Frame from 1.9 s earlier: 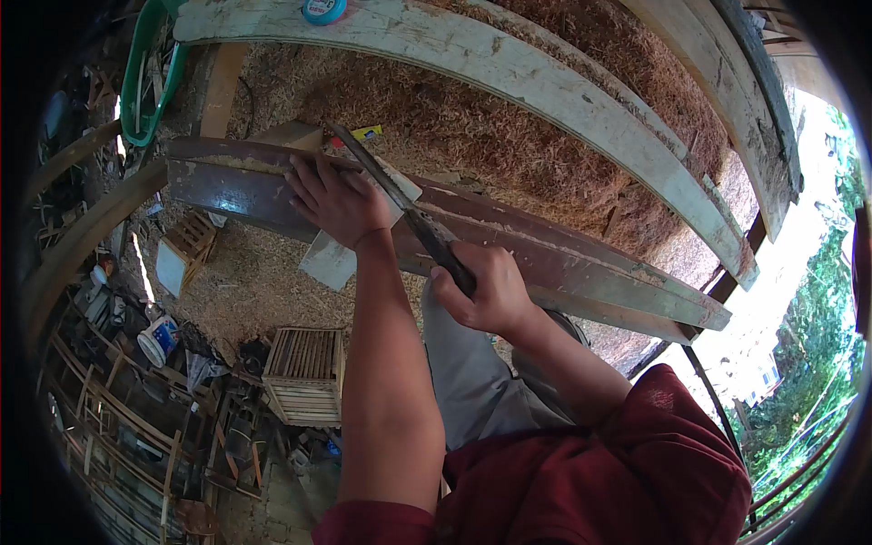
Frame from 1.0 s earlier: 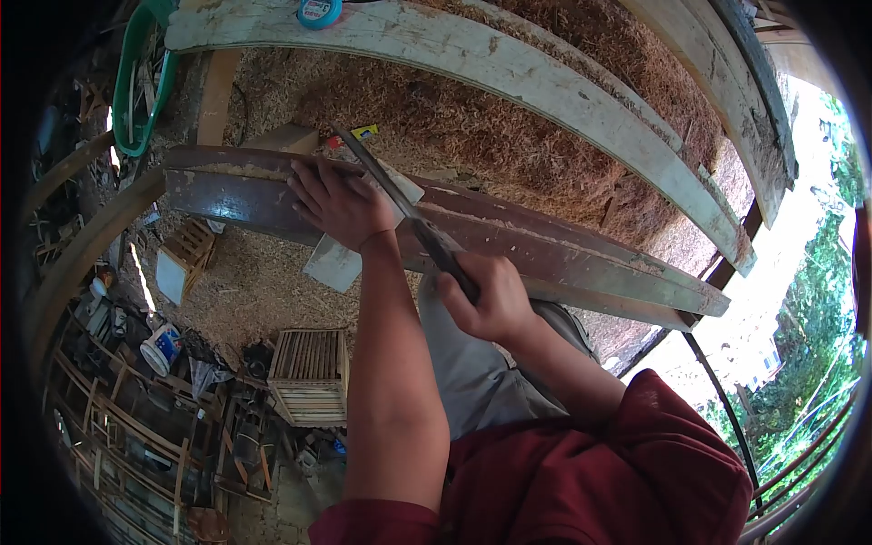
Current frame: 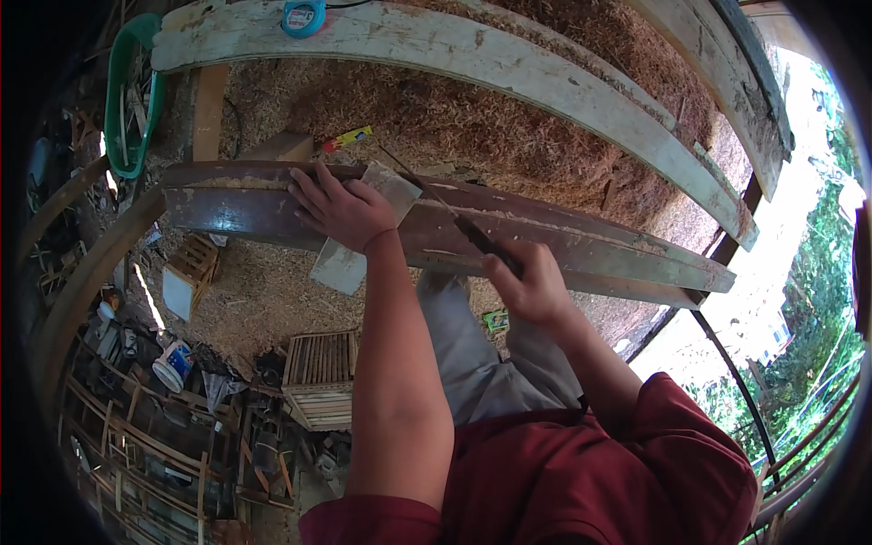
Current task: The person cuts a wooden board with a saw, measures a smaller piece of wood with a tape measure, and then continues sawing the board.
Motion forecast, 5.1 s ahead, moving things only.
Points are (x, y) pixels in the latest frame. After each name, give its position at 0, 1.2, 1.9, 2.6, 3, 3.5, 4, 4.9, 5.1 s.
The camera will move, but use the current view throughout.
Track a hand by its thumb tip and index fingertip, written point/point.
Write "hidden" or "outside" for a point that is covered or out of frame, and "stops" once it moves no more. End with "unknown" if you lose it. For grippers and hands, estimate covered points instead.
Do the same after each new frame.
hand saw with dark handle: (454, 213) (411, 218) (401, 200) (403, 192) (416, 199) (396, 186) (410, 200) (393, 185) (411, 202)
right hand: (487, 260)/(498, 270) (445, 281)/(468, 288) (446, 256)/(461, 267) (440, 245)/(453, 252) (455, 261)/(472, 272) (428, 240)/(445, 249) (449, 261)/(464, 270) (436, 244)/(453, 251) (451, 259)/(468, 267)

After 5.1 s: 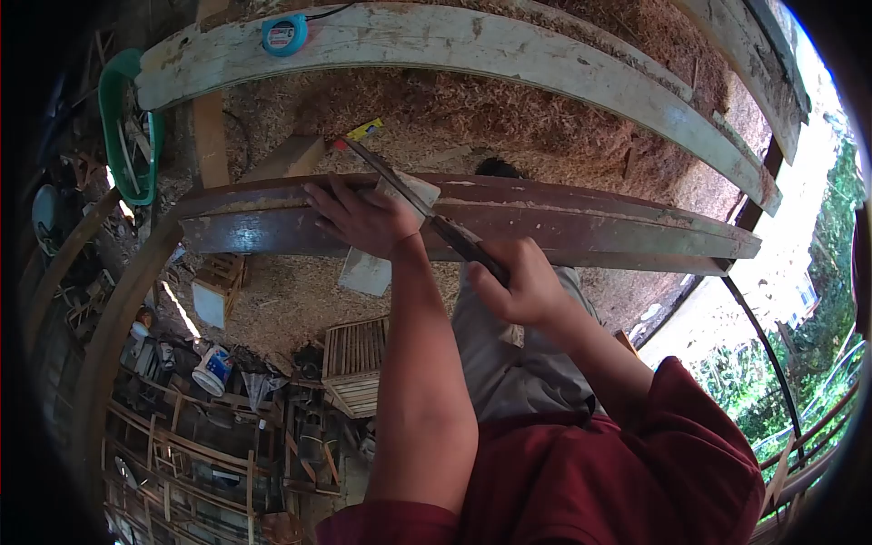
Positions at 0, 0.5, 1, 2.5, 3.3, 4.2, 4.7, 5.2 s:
hand saw with dark handle: (428, 214) (426, 209) (463, 211) (430, 212) (428, 206) (473, 229) (504, 222) (426, 224)
small pale wooden board: (388, 233) (388, 234) (389, 233) (391, 235) (390, 235) (388, 237) (384, 252) (404, 311)
left hand: (364, 186)/(330, 172) (363, 189)/(332, 177) (361, 190)/(329, 173) (362, 188)/(332, 172) (364, 189)/(331, 174) (358, 191)/(331, 176) (419, 236)/(361, 228) (403, 314)/(393, 303)
right hand: (474, 269)/(491, 273) (469, 263)/(485, 267) (498, 255)/(509, 260) (468, 259)/(479, 263) (469, 246)/(474, 253) (513, 265)/(519, 267) (540, 267)/(559, 260) (497, 271)/(494, 249)

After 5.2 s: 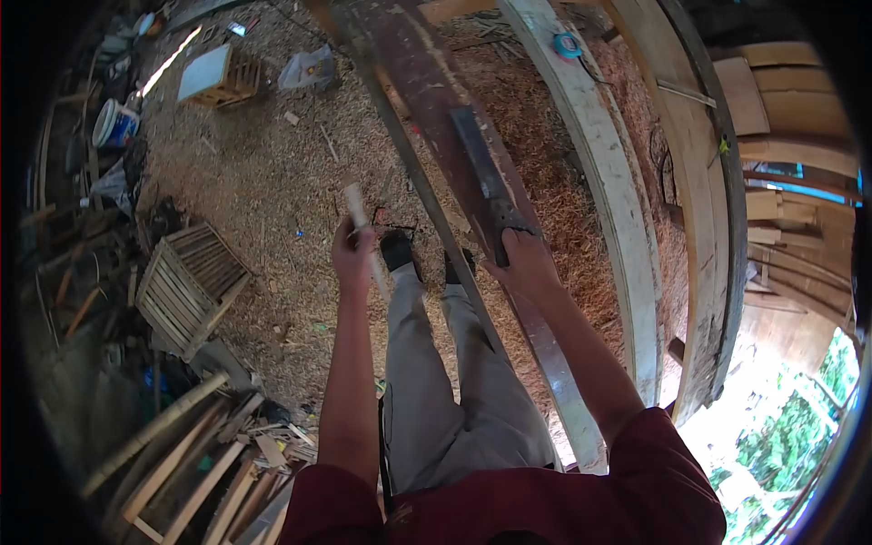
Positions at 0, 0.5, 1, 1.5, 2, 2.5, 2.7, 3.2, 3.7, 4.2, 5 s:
small pale wooden board: (362, 232) (331, 308) (336, 279) (346, 245) (346, 249) (321, 258) (315, 266) (491, 336) (568, 334) (559, 332) (556, 325)
small dark piece of sandpaper: hidden (406, 170) (406, 170) (406, 170) (407, 154) (378, 224) (397, 249) (564, 330) (624, 342) (597, 326) (585, 288)
left hand: (367, 228)/(358, 219) (312, 308)/(330, 292) (325, 273)/(332, 265) (335, 238)/(338, 236) (337, 243)/(339, 242) (311, 257)/(312, 247) (308, 271)/(308, 258) (492, 320)/(491, 293) (575, 325)/(580, 307) (579, 298)/(574, 274) (571, 290)/(561, 264)
right hand: (489, 265)/(508, 245) (483, 254)/(500, 235) (412, 239)/(423, 220) (394, 195)/(399, 186) (398, 175)/(401, 164) (380, 226)/(390, 214) (399, 259)/(408, 238) (562, 345)/(559, 314) (629, 346)/(615, 335) (595, 330)/(594, 316) (587, 299)/(585, 287)

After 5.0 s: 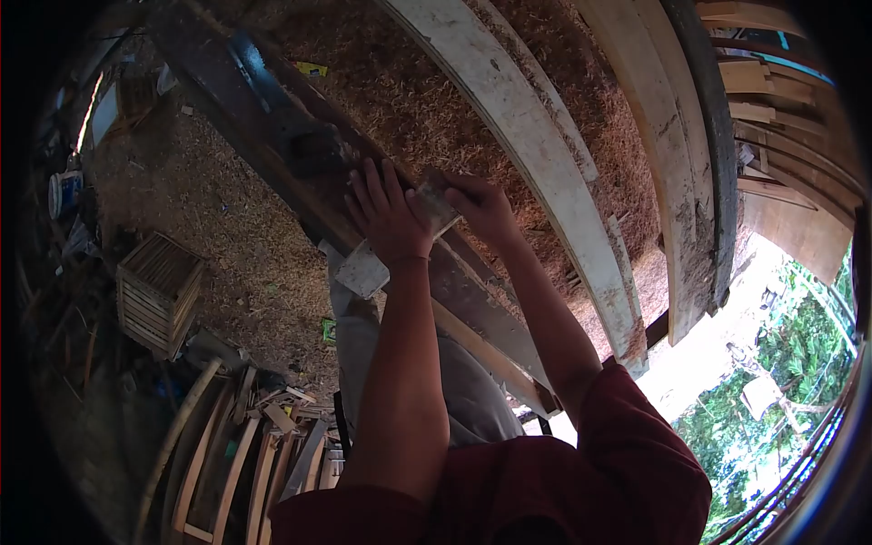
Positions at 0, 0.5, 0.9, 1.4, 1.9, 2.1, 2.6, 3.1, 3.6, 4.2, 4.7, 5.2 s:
small dark piece of sandpaper: (439, 181) (465, 211) (458, 204) (429, 173) (458, 205) (424, 170) (450, 202) (440, 195) (436, 178) (454, 189) (457, 188) (474, 202)
right hand: (449, 196)/(448, 180) (477, 228)/(476, 213) (471, 222)/(471, 205) (442, 192)/(442, 174) (469, 223)/(468, 205) (440, 189)/(440, 170) (457, 223)/(457, 198) (452, 219)/(450, 194) (447, 192)/(446, 178) (464, 202)/(458, 192) (456, 207)/(454, 186) (470, 223)/(467, 203)

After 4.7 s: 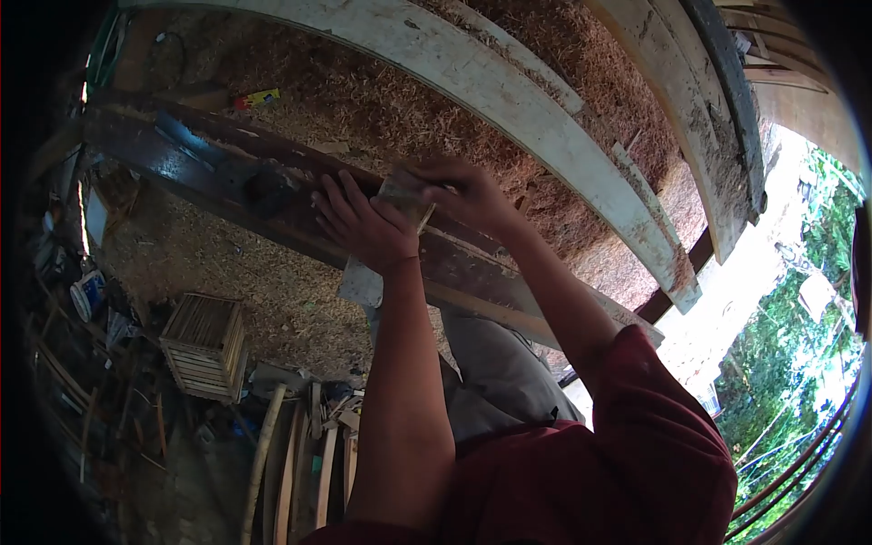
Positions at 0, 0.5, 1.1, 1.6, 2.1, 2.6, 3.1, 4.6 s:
small dark piece of sandpaper: (407, 178) (432, 186) (415, 180) (421, 180) (419, 177) (423, 182) (438, 186) (402, 175)
right hand: (424, 194)/(415, 170) (446, 205)/(439, 183) (432, 197)/(424, 175) (438, 193)/(436, 177) (434, 188)/(435, 174) (437, 192)/(438, 181) (450, 181)/(447, 180) (417, 189)/(412, 166)

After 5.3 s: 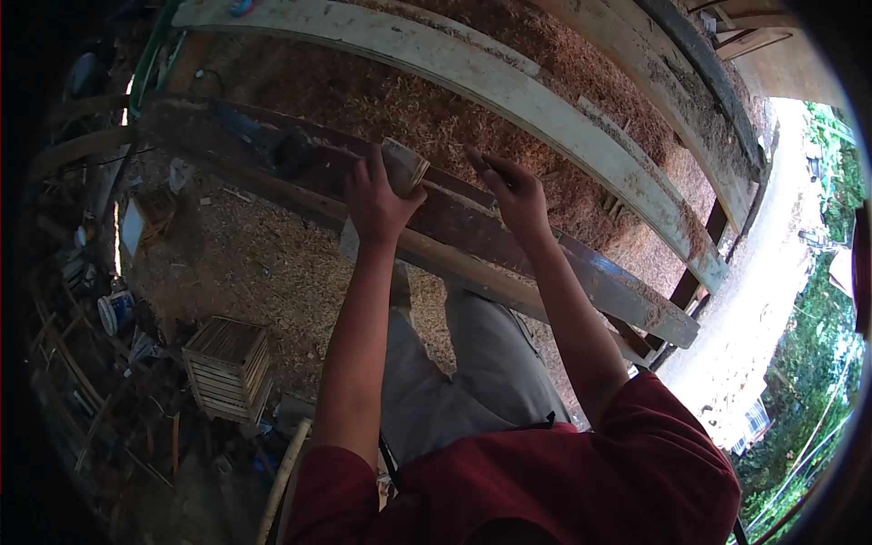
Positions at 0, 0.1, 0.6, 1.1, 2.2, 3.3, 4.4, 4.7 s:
small pale wooden board: (384, 195) (383, 180) (386, 219) (403, 233) (364, 189) (382, 181) stops
small dark piece of sandpaper: (478, 162) (477, 148) (428, 167) (382, 166) (460, 161) (440, 149) (432, 145) (431, 134)
left hand: (416, 181)/(377, 145) (407, 187)/(376, 155) (377, 196)/(365, 182) (397, 189)/(383, 178) (412, 178)/(393, 144) (403, 136)/(393, 134) stops
right hand: (486, 174)/(486, 160) (484, 162)/(482, 146) (436, 186)/(437, 157) (396, 185)/(395, 156) (466, 172)/(469, 161) (447, 151)/(450, 151) (444, 152)/(447, 147) (439, 146)/(442, 140)

